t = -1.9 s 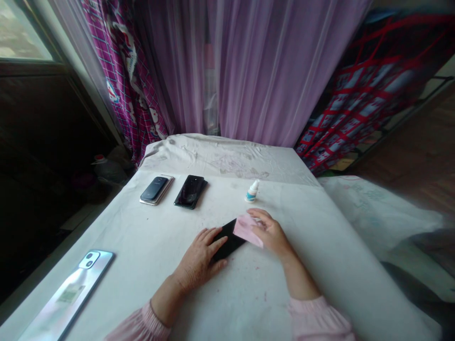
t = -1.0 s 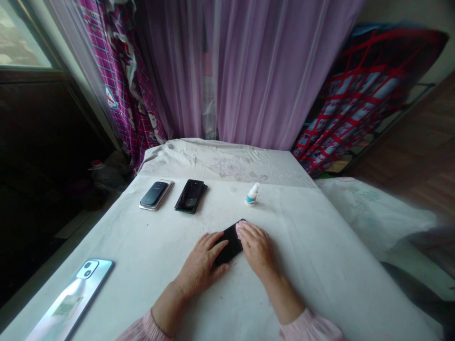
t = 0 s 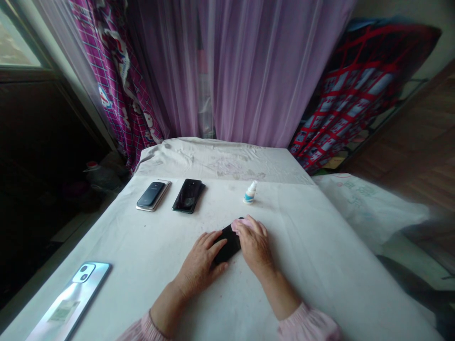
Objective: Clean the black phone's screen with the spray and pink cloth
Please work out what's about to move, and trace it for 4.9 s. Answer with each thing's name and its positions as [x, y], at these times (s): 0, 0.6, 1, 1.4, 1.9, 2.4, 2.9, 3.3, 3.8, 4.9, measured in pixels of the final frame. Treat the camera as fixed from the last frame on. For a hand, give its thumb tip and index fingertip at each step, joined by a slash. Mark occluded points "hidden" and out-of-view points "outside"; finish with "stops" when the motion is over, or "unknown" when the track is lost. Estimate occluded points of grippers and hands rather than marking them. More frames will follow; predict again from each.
left hand: [228, 265]/[228, 241] [229, 265]/[228, 241] [228, 265]/[228, 241] [228, 265]/[229, 241] [228, 265]/[228, 241] [228, 265]/[228, 241] [228, 264]/[228, 241] [227, 264]/[229, 241] [227, 264]/[229, 242] [227, 256]/[226, 232]

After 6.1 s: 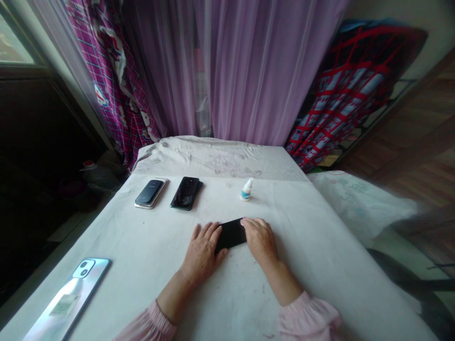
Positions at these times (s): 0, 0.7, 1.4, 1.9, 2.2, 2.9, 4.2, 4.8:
pink cloth: [242, 222] [245, 223] [232, 212] [232, 222] [228, 213] [229, 213] [234, 236] [233, 237]
left hand: [224, 248]/[224, 228] [228, 248]/[221, 229] [237, 269]/[230, 235] [235, 265]/[230, 234] unknown
right hand: [247, 225]/[240, 222] [250, 225]/[243, 223] [234, 212]/[228, 212] [235, 224]/[228, 222] [231, 214]/[226, 216] [231, 216]/[226, 215] [238, 242]/[229, 238] [238, 243]/[229, 239]

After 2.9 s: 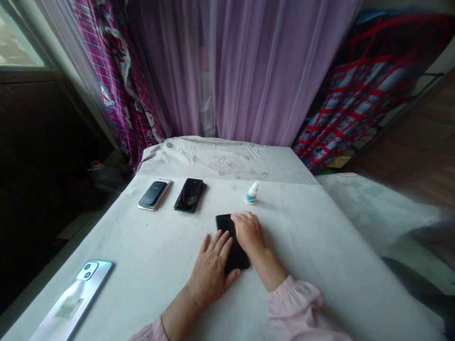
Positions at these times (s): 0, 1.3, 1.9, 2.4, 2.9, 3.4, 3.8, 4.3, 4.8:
black smartphone: hidden [231, 243] [230, 243] [231, 241] [231, 241] [231, 241] [232, 242] [221, 237] [221, 239]
pink cloth: [233, 217] [238, 242] [238, 243] [232, 221] [233, 225] [236, 232] [233, 217] [242, 230] [233, 232]
right hand: [236, 220]/[230, 219] [242, 248]/[234, 244] [242, 249]/[233, 244] [235, 225]/[228, 222] [237, 229]/[229, 227] [240, 236]/[231, 233] [237, 220]/[230, 218] [247, 233]/[239, 231] [237, 236]/[230, 234]

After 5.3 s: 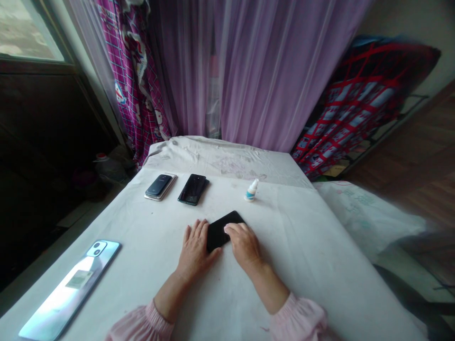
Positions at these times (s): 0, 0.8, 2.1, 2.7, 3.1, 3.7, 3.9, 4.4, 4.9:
black smartphone: [223, 231] [223, 233] [222, 234] [225, 234] [221, 232] [220, 234] [224, 237] [223, 240] [215, 242]
pink cloth: [227, 229] [237, 222] [228, 223] [243, 233] [233, 235] [222, 213] [228, 219] [228, 219] [233, 226]
left hand: [217, 248]/[210, 224] [216, 250]/[212, 224] [218, 251]/[213, 225] [207, 239]/[206, 219] [228, 252]/[210, 224] [227, 253]/[210, 223] [221, 256]/[214, 222] [235, 266]/[213, 227] [214, 262]/[207, 228]
right hand: [231, 232]/[224, 230] [238, 226]/[232, 224] [231, 224]/[225, 222] [246, 236]/[240, 235] [237, 237]/[230, 235] [224, 214]/[220, 216] [230, 221]/[225, 221] [230, 220]/[224, 221] [236, 226]/[228, 225]

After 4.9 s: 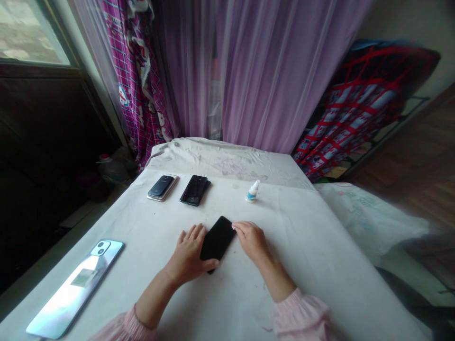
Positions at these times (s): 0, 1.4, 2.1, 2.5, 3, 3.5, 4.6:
black smartphone: [216, 242] [223, 245] [220, 245] [220, 246] [221, 244] [227, 246] [223, 245]
pink cloth: [234, 226] [240, 237] [236, 235] [215, 231] [248, 234] [236, 233] [241, 251]
left hand: [215, 262]/[209, 229] [223, 260]/[213, 233] [215, 257]/[207, 224] [215, 257]/[208, 225] [216, 256]/[208, 225] [220, 260]/[216, 231] [220, 259]/[221, 233]
right hand: [237, 227]/[229, 226] [244, 239]/[236, 235] [239, 235]/[231, 237] [217, 231]/[211, 233] [251, 234]/[243, 234] [243, 235]/[234, 234] [248, 253]/[236, 251]

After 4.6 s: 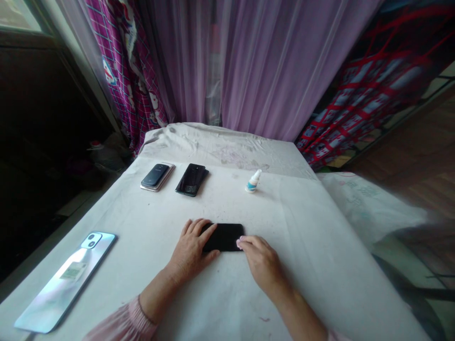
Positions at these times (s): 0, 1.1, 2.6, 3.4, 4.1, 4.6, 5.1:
pink cloth: [240, 243] [233, 229] [227, 242] [223, 239] [213, 223] [231, 220] [242, 219]
left hand: [218, 251]/[219, 225] [219, 250]/[217, 224] [219, 250]/[217, 224] [220, 250]/[218, 224] [213, 250]/[208, 222] stops
right hand: [246, 245]/[234, 243] [237, 232]/[228, 230] [232, 244]/[223, 241] [226, 241]/[218, 240] [216, 223]/[211, 226] [233, 221]/[227, 223] [245, 220]/[238, 221]

